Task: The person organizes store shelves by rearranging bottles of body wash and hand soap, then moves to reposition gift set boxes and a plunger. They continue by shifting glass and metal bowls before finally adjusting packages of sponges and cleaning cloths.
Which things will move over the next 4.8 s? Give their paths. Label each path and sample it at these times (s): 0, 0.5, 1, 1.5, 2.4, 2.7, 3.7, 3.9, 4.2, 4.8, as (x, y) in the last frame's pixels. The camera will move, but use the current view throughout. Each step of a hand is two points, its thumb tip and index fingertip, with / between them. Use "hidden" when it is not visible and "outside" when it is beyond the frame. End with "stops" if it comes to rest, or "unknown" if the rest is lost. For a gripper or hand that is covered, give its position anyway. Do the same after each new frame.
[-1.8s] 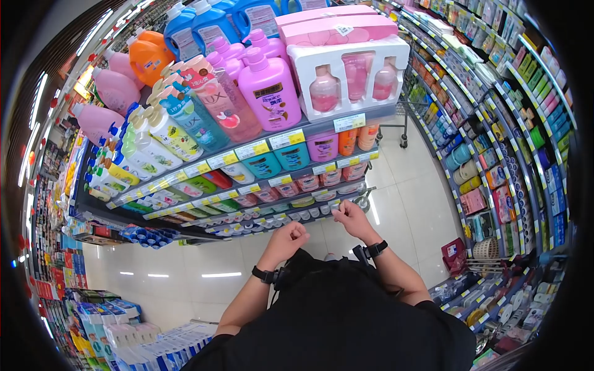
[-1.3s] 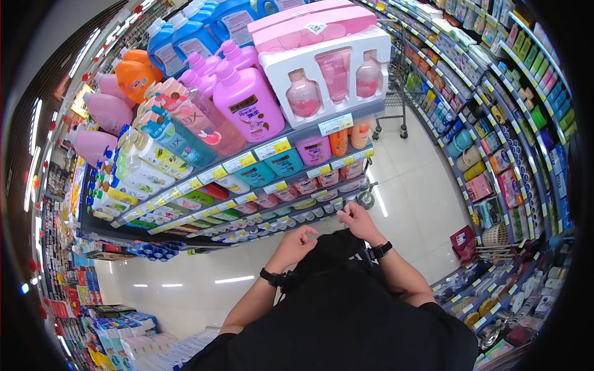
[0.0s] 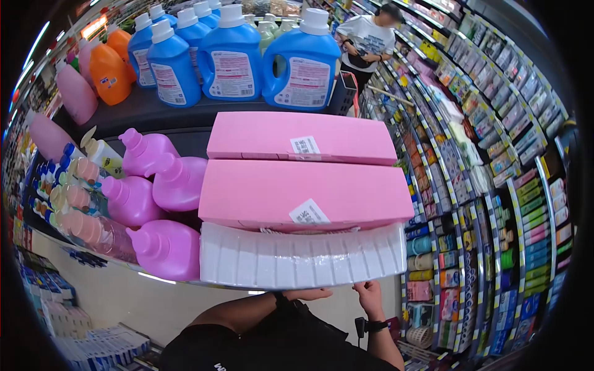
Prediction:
left hand: (330, 294)/(322, 291) (336, 284)/(337, 269) (328, 277)/(325, 268) (345, 269)/(333, 263) (318, 274)/(304, 273) (324, 272)/(307, 273) unknown
right hand: (355, 283)/(356, 284) (346, 267)/(347, 258) (335, 257)/(323, 239) (366, 226)/(360, 223) (370, 222)/(363, 221) (372, 219)/(365, 217) (374, 225)/(367, 223) stops

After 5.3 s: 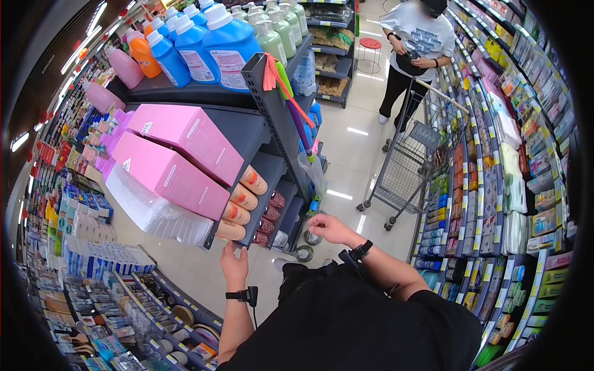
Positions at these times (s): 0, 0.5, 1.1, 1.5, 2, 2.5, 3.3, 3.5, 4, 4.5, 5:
right hand: (311, 230)/(309, 225) (311, 230)/(309, 225) (312, 229)/(310, 224) (312, 230)/(310, 225) (315, 229)/(313, 225) (315, 229)/(313, 225) (334, 223)/(337, 214) (338, 229)/(340, 222) (352, 236)/(352, 235) (363, 251)/(363, 252) (355, 247)/(355, 248)

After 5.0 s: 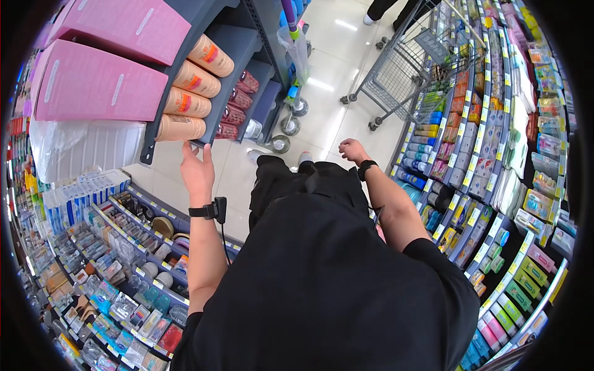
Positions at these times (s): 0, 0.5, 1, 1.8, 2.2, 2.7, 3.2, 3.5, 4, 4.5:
green plunger with white handle: (275, 145) (275, 145) (275, 145) (275, 145) (275, 145) (278, 144) (287, 153) (307, 149) (358, 127) (301, 143)
left hand: (207, 147)/(188, 140) (208, 146)/(188, 139) (208, 146)/(189, 139) (230, 175)/(222, 169) (272, 161)/(273, 153) (268, 155)/(270, 152) (273, 159)/(267, 162) (283, 155)/(279, 161) (274, 180)/(271, 175) (264, 185)/(261, 179)
right hand: (340, 147)/(340, 147) (341, 147)/(340, 147) (342, 148)/(341, 147) (345, 151)/(344, 150) (339, 171)/(341, 169) (335, 185)/(338, 187) (345, 177)/(346, 177) (356, 168)/(352, 174) (370, 120)/(364, 124) (331, 149)/(309, 143)

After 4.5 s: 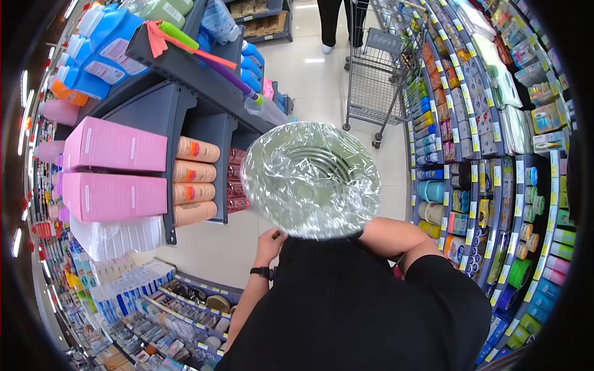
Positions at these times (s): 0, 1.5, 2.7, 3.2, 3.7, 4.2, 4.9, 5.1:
green plunger with white handle: (306, 190) (316, 182) (309, 166) (318, 184) (299, 211) (303, 209) (302, 200) (301, 201)
left hand: (285, 238)/(281, 234) (293, 252)/(287, 252) (282, 257)/(278, 248) (288, 223)/(286, 221) (303, 216)/(296, 209) (297, 214)/(294, 208) (301, 210)/(297, 203) (299, 207)/(297, 201)
right hand: (314, 188)/(295, 190) (303, 171)/(302, 169) (295, 157)/(296, 162) (323, 181)/(324, 184) (369, 195)/(369, 198) (369, 215)/(370, 216) (375, 231)/(377, 229) (374, 235)/(375, 234)

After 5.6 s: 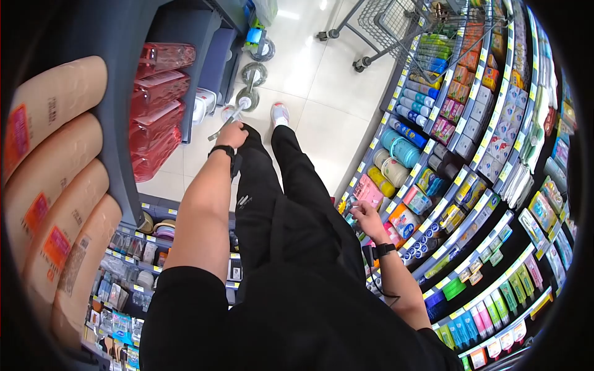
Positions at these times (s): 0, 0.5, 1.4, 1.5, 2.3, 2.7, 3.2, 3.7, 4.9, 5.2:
left hand: (245, 132)/(240, 127) (232, 182)/(228, 175) (238, 267)/(239, 263) (242, 271)/(244, 268) (256, 281)/(256, 277) (261, 279)/(262, 275) (267, 279)/(269, 275) (251, 286)/(251, 282) (194, 321)/(205, 315) (196, 322)/(207, 315)
right hand: (353, 211)/(354, 207) (361, 187)/(360, 183) (256, 190)/(258, 182) (243, 205)/(244, 197) (219, 235)/(221, 231) (207, 264)/(207, 260) (207, 238)/(210, 235) (224, 222)/(228, 217) (186, 315)/(181, 310) (187, 319)/(181, 311)

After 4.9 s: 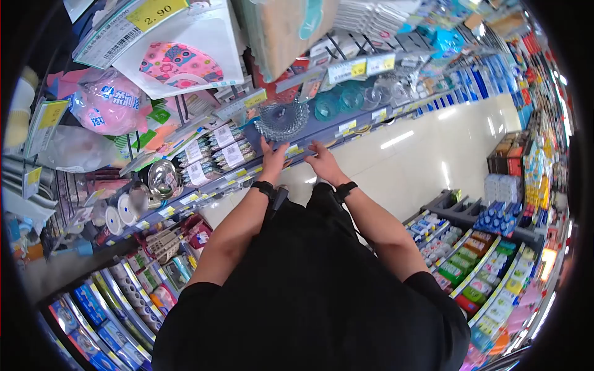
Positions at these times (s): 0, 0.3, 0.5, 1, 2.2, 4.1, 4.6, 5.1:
left hand: (286, 143)/(262, 138) (279, 133)/(256, 135) (275, 129)/(256, 134) (275, 134)/(264, 137) (251, 221)/(252, 218) (169, 218)/(164, 212) (176, 213)/(163, 201) (174, 211)/(160, 196)
right hand: (307, 157)/(314, 142) (299, 132)/(306, 116) (301, 122)/(303, 115) (302, 122)/(300, 131) (277, 172)/(276, 178) (202, 198)/(198, 196) (202, 188)/(195, 187) (187, 192)/(180, 178)

